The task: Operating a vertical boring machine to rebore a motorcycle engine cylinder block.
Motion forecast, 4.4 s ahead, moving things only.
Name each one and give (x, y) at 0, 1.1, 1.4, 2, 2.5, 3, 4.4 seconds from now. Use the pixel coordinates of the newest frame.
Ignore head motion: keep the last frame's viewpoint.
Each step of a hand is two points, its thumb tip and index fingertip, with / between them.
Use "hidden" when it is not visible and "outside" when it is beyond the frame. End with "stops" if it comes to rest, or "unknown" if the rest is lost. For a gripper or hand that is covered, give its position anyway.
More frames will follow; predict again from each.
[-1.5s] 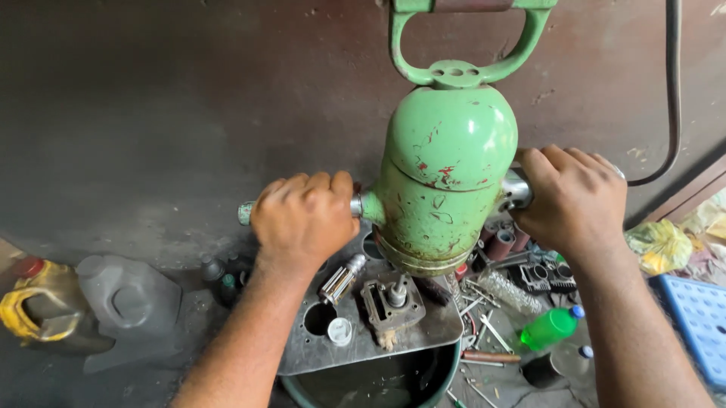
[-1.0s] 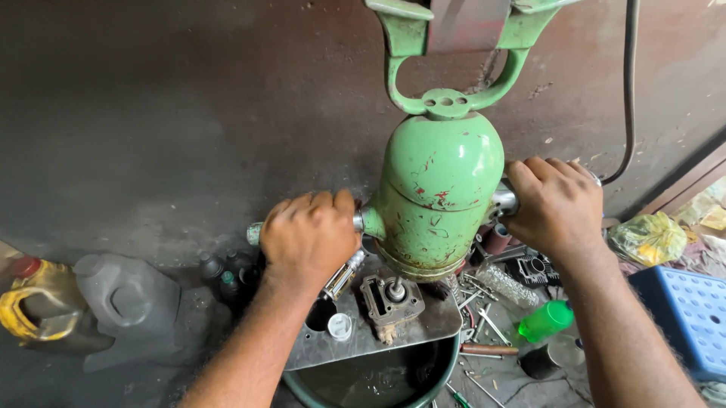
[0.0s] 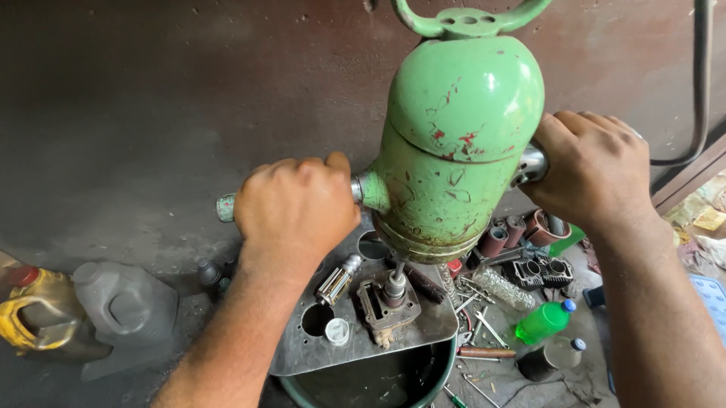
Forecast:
green boring machine with side handles: (454, 153) (439, 196) (446, 202) (449, 160) (443, 165) (442, 193) (450, 157)
left hand: (329, 193)/(326, 189) (323, 215)/(327, 221) (338, 221)/(339, 226) (336, 197)/(329, 195) (314, 188)/(320, 193) (316, 205)/(324, 215) (319, 179)/(321, 182)
right hand: (536, 159)/(537, 139) (527, 201)/(516, 170) (526, 198)/(526, 181) (527, 167)/(528, 144) (537, 171)/(537, 157) (526, 195)/(530, 174) (542, 160)/(543, 156)

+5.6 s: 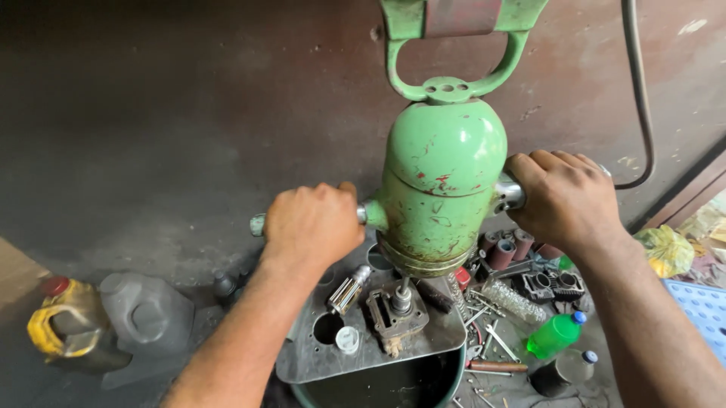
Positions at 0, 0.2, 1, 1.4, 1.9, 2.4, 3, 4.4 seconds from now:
green boring machine with side handles: (440, 189) (435, 177) (438, 198) (445, 214) (442, 175) (437, 182) (449, 205) (439, 201)
left hand: (348, 218)/(337, 209) (344, 208)/(334, 195) (336, 202)/(340, 204) (356, 237)/(356, 236) (343, 205)/(340, 203) (336, 199)/(334, 192) (363, 236)/(362, 238) (334, 217)/(336, 219)
right hand: (522, 194)/(519, 175) (523, 193)/(518, 167) (506, 222)/(522, 187) (523, 202)/(522, 185) (518, 178)/(517, 155) (519, 191)/(519, 170) (508, 190)/(508, 175) (516, 197)/(515, 181)

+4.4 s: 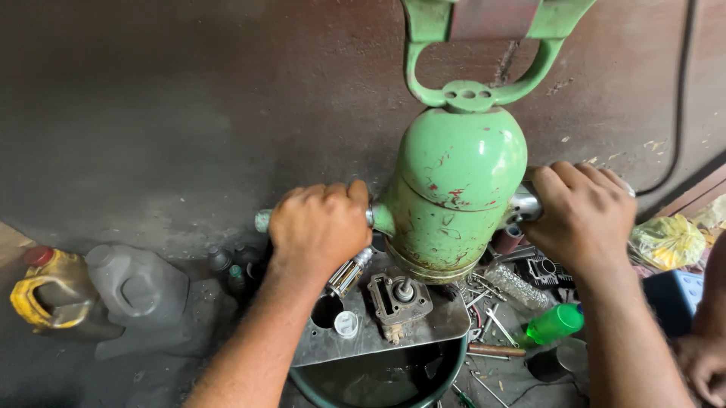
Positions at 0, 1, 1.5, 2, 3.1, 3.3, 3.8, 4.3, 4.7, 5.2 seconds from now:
green boring machine with side handles: (454, 197) (447, 155) (444, 193) (444, 190) (449, 204) (448, 211) (449, 167) (442, 178) (451, 217) (457, 199)
left hand: (342, 210)/(344, 212) (341, 184)/(336, 169) (340, 203)/(344, 205) (356, 221)/(353, 219) (341, 209)/(346, 212) (352, 221)/(354, 228) (351, 202)/(344, 189) (332, 189)/(335, 189) (348, 223)/(350, 226) (356, 221)/(352, 220)
right hand: (535, 196)/(535, 180) (535, 168)/(536, 159) (538, 205)/(537, 186) (524, 185)/(524, 169) (538, 211)/(534, 191) (530, 209)/(525, 191) (535, 169)/(535, 158) (534, 184)/(533, 175) (547, 219)/(538, 201) (537, 200)/(540, 182)

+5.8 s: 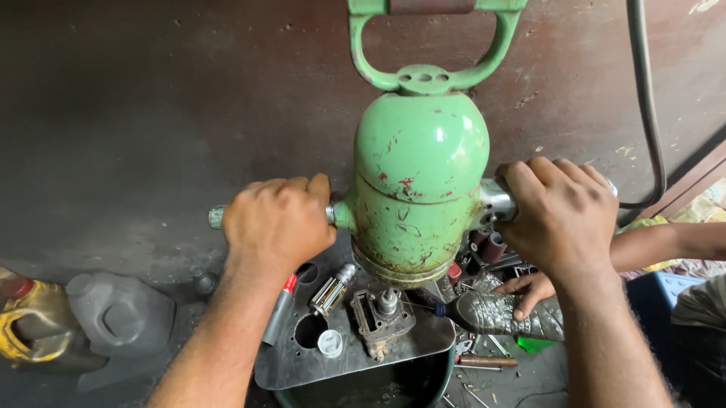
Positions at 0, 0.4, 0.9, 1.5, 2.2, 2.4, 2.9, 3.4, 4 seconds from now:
green boring machine with side handles: (415, 190) (423, 213) (424, 186) (407, 193) (426, 207) (427, 186) (419, 200) (430, 222) (417, 171)
left hand: (308, 211)/(308, 206) (321, 227)/(321, 230) (320, 216)/(318, 214) (301, 206)/(302, 198) (329, 235)/(327, 236) (321, 219)/(317, 216) (310, 220)/(307, 214) (333, 244)/(333, 249) (319, 215)/(304, 193)
right hand: (516, 202)/(512, 185) (501, 229)/(506, 198) (504, 184)/(507, 171) (496, 213)/(504, 190) (492, 198)/(495, 183) (504, 183)/(506, 170) (505, 213)/(506, 194) (501, 212)/(496, 195) (505, 191)/(503, 169)

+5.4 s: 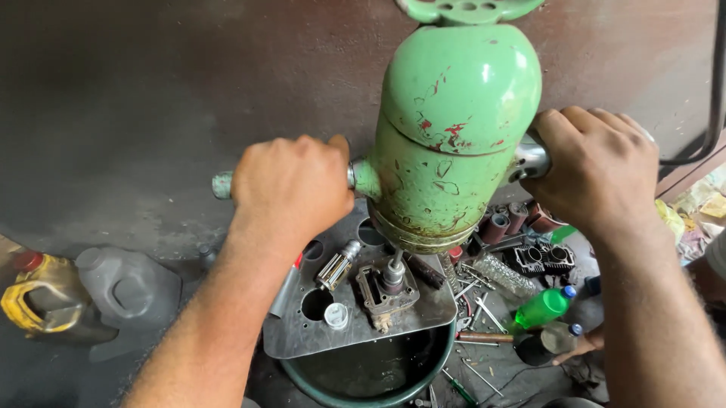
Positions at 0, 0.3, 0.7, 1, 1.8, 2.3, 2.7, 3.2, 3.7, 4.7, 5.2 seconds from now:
green boring machine with side handles: (451, 143) (448, 157) (447, 195) (454, 179) (453, 145) (454, 145) (463, 136) (461, 142) (476, 131) (498, 137) (444, 162)
left hand: (337, 180)/(328, 167) (327, 188)/(322, 172) (342, 212)/(339, 210) (350, 215)/(349, 215) (333, 183)/(335, 182) (340, 179)/(343, 181) (341, 175)/(345, 179) (340, 174)/(343, 176) (370, 164)/(369, 172) (370, 173)/(370, 182) (333, 173)/(334, 176)
right hand: (540, 148)/(545, 140) (536, 153)/(546, 155) (532, 192)/(531, 174) (518, 171)/(525, 156) (509, 188)/(533, 131) (514, 221)/(507, 197) (399, 304)/(387, 288) (392, 296)/(393, 292) (418, 244)/(413, 234) (431, 281)/(416, 273) (516, 210)/(549, 139)

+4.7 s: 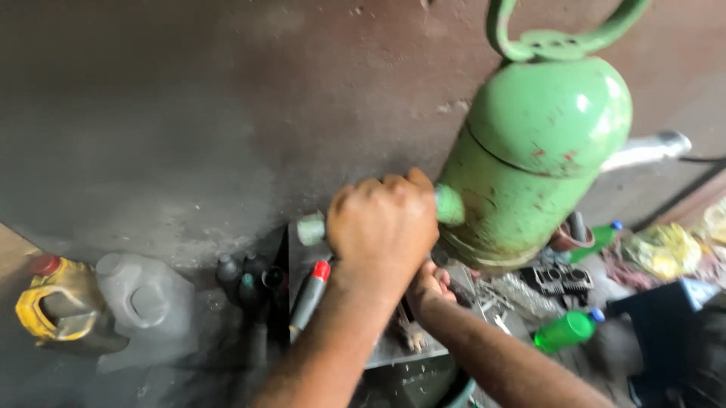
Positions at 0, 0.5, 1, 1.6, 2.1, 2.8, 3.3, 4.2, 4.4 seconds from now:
green boring machine with side handles: (531, 164) (474, 186) (478, 178) (477, 180) (486, 188) (485, 199) (482, 212) (483, 179) (489, 169)
left hand: (405, 196)/(404, 206) (368, 196)/(368, 199) (369, 206)/(370, 210) (357, 206)/(356, 203) (359, 211)/(363, 215) (368, 221)/(370, 224) (370, 229)/(372, 233) (357, 209)/(359, 213) (360, 202)/(362, 204)
right hand: (443, 301)/(427, 292) (543, 232)/(577, 166) (563, 185)/(564, 167) (560, 187)/(569, 174) (567, 190)/(568, 176) (575, 202)/(569, 183) (568, 222)/(575, 195) (567, 182)/(567, 160) (569, 174)/(570, 151)

